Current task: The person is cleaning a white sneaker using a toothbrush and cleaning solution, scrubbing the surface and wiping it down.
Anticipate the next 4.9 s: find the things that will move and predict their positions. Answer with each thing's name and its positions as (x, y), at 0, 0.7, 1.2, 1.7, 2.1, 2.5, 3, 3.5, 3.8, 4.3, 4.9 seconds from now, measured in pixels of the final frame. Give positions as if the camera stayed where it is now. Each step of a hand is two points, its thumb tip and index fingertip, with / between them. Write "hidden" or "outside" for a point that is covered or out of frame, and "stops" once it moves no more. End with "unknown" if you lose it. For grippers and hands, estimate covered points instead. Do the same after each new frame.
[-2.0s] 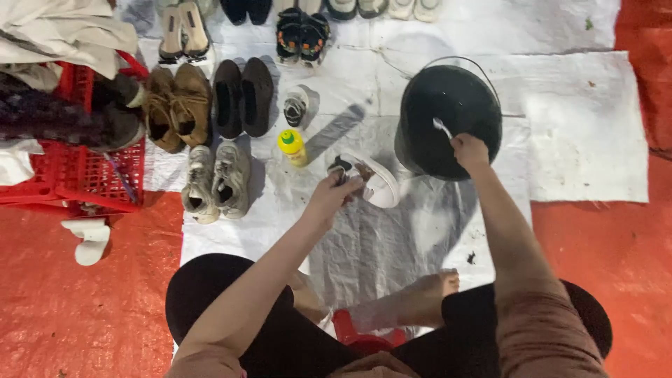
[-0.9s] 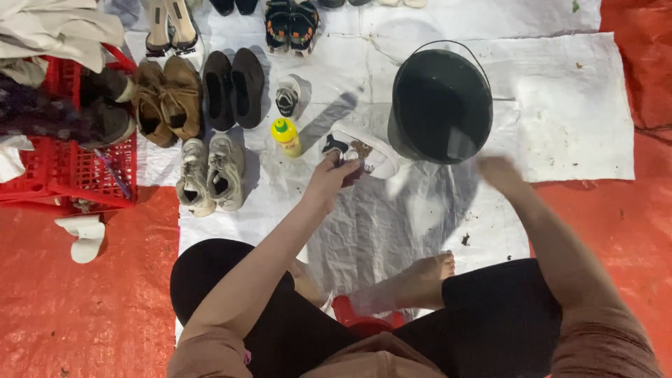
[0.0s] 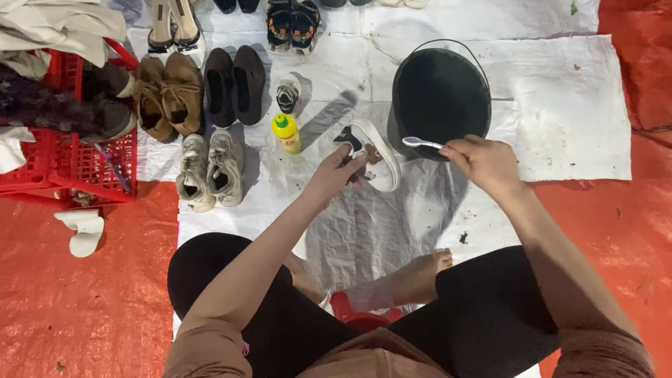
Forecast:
small white sneaker: (372, 155) (382, 163) (387, 169) (377, 162) (380, 165) (384, 170) (381, 171) (379, 163) (375, 159) (372, 156) (397, 162)
white and purple toothbrush: (428, 144) (418, 154) (404, 168) (399, 180) (392, 186) (412, 152) (407, 165) (409, 168) (417, 152) (404, 169) (433, 160)
left hand: (364, 155)/(351, 148) (372, 164)/(361, 155) (375, 176)/(376, 169) (367, 163)/(360, 155) (366, 158)/(360, 159) (357, 145)/(359, 158) (372, 174)/(367, 160) (364, 158)/(347, 152) (361, 149)/(341, 149) (367, 159)/(340, 150) (381, 161)/(370, 159)
right hand: (445, 149)/(448, 149) (430, 152)/(428, 146) (421, 166)/(419, 160) (420, 174)/(418, 169) (408, 182)/(410, 175) (428, 152)/(433, 148) (426, 163)/(422, 156) (424, 163)/(423, 162) (432, 151)/(434, 151) (418, 168)/(420, 163) (403, 184)/(406, 138)

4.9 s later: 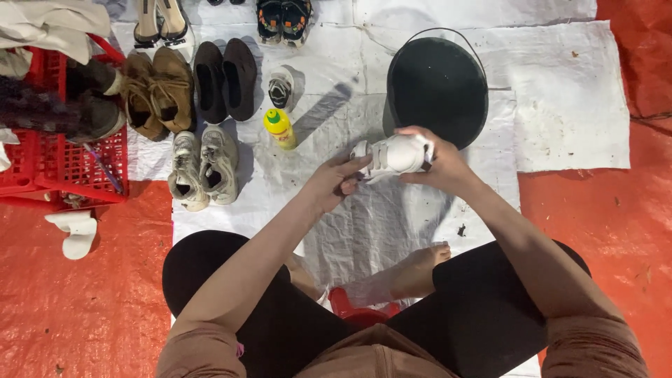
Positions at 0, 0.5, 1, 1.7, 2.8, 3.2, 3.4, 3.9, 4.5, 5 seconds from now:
small white sneaker: (391, 158) (387, 145) (380, 145) (376, 147) (384, 150) (383, 148) (376, 144) (370, 141) stops
white and purple toothbrush: (427, 154) (422, 118) (429, 136) (425, 139) (430, 128) (427, 139) (426, 130) (403, 146) (397, 153) (409, 137)
left hand: (374, 157)/(363, 154) (369, 158)/(366, 152) (362, 156)/(358, 150) (360, 153)/(355, 144) (359, 160)/(357, 151) (359, 156)/(356, 149) (360, 151)/(358, 148) (350, 146)/(351, 145) stops
right hand: (397, 180)/(400, 132) (436, 135)/(431, 119) (438, 141)/(442, 138) (438, 145)/(442, 140) (441, 139)/(441, 139) (438, 146)/(439, 142) (439, 139)/(441, 135) (420, 153)/(421, 146) (414, 160)/(421, 157) (426, 153)/(433, 146)

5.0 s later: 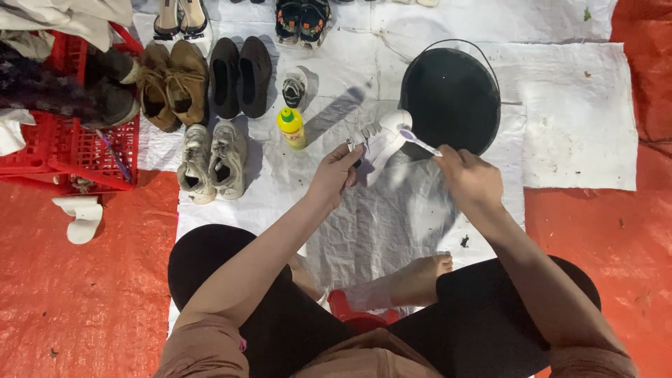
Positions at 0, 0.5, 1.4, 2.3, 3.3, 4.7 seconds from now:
small white sneaker: (380, 143) (380, 142) (375, 134) (350, 122) (396, 176) (358, 156)
white and purple toothbrush: (422, 144) (426, 139) (386, 183) (415, 155) (413, 149) (449, 121)
left hand: (359, 147)/(360, 147) (360, 146)/(359, 143) (356, 145)/(359, 141) (313, 117)/(335, 126) (401, 173)/(397, 169) (356, 157)/(350, 152)
right hand: (438, 160)/(445, 154) (441, 155)/(448, 149) (405, 191)/(409, 186) (425, 169)/(429, 166) (399, 193)/(413, 153) (454, 129)/(455, 124)

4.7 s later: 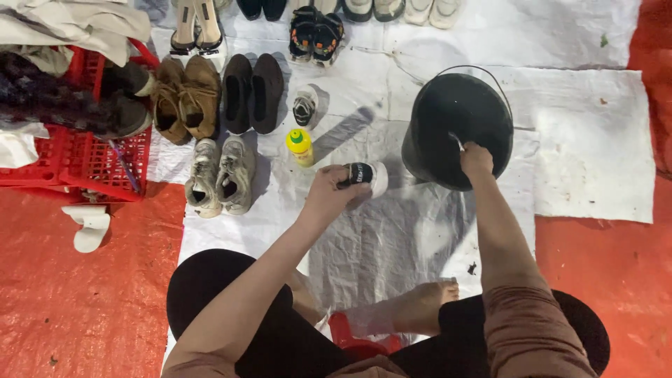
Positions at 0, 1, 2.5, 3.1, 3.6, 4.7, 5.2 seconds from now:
small white sneaker: (365, 181) (375, 186) (375, 201) (379, 211) (372, 221) (379, 206) (386, 210)
white and purple toothbrush: (459, 143) (484, 184) (421, 194) (412, 209) (428, 189) (426, 201) (419, 211)
left hand: (363, 183)/(357, 177) (376, 180)/(371, 176) (375, 184)/(361, 204) (386, 189)/(375, 208) (382, 188)/(366, 216) (390, 204)/(367, 212) (393, 224)/(374, 224)
right hand: (464, 151)/(466, 146) (491, 194)/(494, 198) (438, 199)/(440, 194) (424, 205)/(429, 205) (443, 191)/(445, 195) (438, 201)/(444, 205) (429, 206)/(437, 211)

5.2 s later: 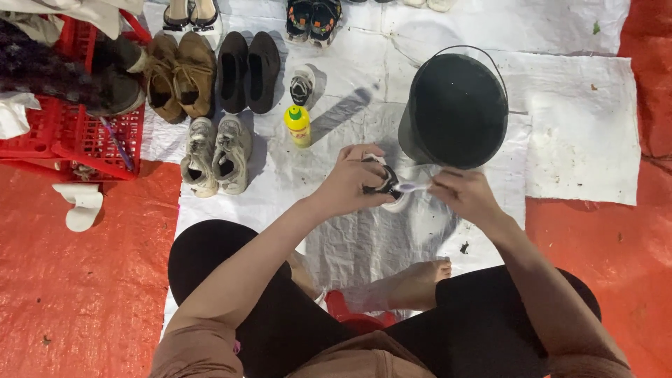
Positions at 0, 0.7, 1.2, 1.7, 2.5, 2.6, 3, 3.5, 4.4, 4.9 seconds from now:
small white sneaker: (386, 184) (390, 180) (401, 177) (417, 167) (418, 157) (418, 157) (411, 165) (373, 172) (352, 148) (328, 119)
white and purple toothbrush: (418, 187) (427, 173) (436, 148) (437, 149) (446, 156) (444, 161) (427, 168) (406, 163) (428, 137) (445, 132)
left hand: (394, 198)/(374, 198) (395, 206)/(373, 204) (394, 211)/(377, 210) (401, 207)/(404, 196) (394, 177)/(387, 175) (400, 184)/(393, 178) (391, 187)/(384, 181) (360, 182)/(343, 176) (332, 152)/(327, 155) (313, 128)/(306, 145)
right hand: (428, 182)/(436, 187) (433, 173)/(439, 181) (441, 162)/(435, 172) (420, 176)/(416, 183) (411, 184)/(420, 155) (412, 183)/(413, 163) (410, 181)/(420, 195) (418, 166)/(426, 164) (434, 141)/(447, 144) (452, 140)/(454, 144)

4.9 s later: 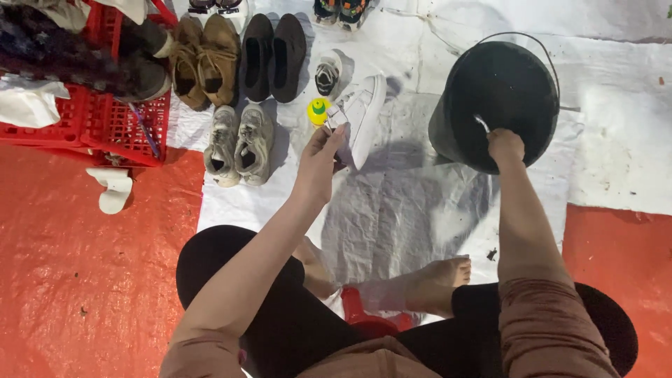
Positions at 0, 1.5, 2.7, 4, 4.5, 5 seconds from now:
small white sneaker: (358, 119) (389, 143) (404, 151) (419, 162) (420, 194) (403, 189)
white and purple toothbrush: (484, 126) (511, 117) (441, 155) (509, 131) (470, 140) (420, 176)
left hand: (341, 127)/(332, 146) (373, 144)/(368, 140) (381, 151)/(374, 145) (393, 155)/(392, 152) (427, 187)/(416, 156) (413, 187)/(406, 148)
right hand: (492, 135)/(493, 140) (516, 143)/(506, 146) (456, 173)/(456, 164) (485, 162)/(485, 140) (447, 166)/(450, 181) (431, 182)/(431, 178)

